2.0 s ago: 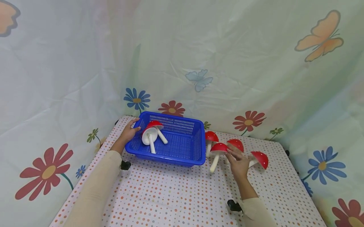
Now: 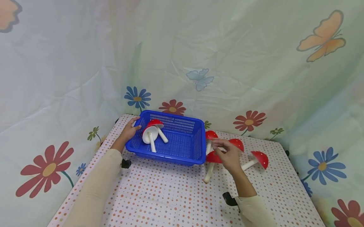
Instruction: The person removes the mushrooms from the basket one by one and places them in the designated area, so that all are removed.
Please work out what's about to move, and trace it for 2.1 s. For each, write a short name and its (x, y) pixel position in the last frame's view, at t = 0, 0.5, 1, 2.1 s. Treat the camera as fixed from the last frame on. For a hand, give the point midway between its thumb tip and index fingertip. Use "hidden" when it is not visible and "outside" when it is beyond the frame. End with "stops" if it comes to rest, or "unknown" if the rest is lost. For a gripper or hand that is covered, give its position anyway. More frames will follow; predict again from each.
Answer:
right hand: (220, 145) (171, 133) (161, 126) (165, 125)

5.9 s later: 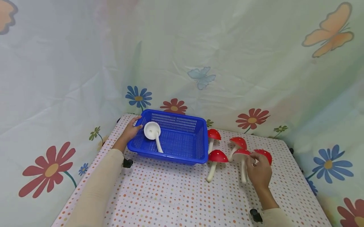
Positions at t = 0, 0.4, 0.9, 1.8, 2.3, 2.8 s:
red-capped toy mushroom with white stem: (242, 160) (239, 164) (238, 166) (240, 164) stops
right hand: (258, 156) (252, 162) (251, 168) (253, 164) (208, 137) (180, 116)

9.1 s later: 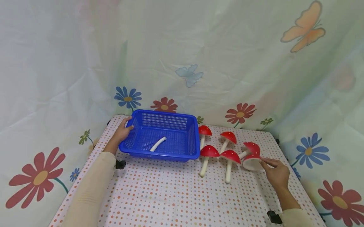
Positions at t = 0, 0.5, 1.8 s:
right hand: (269, 159) (266, 161) (208, 130)

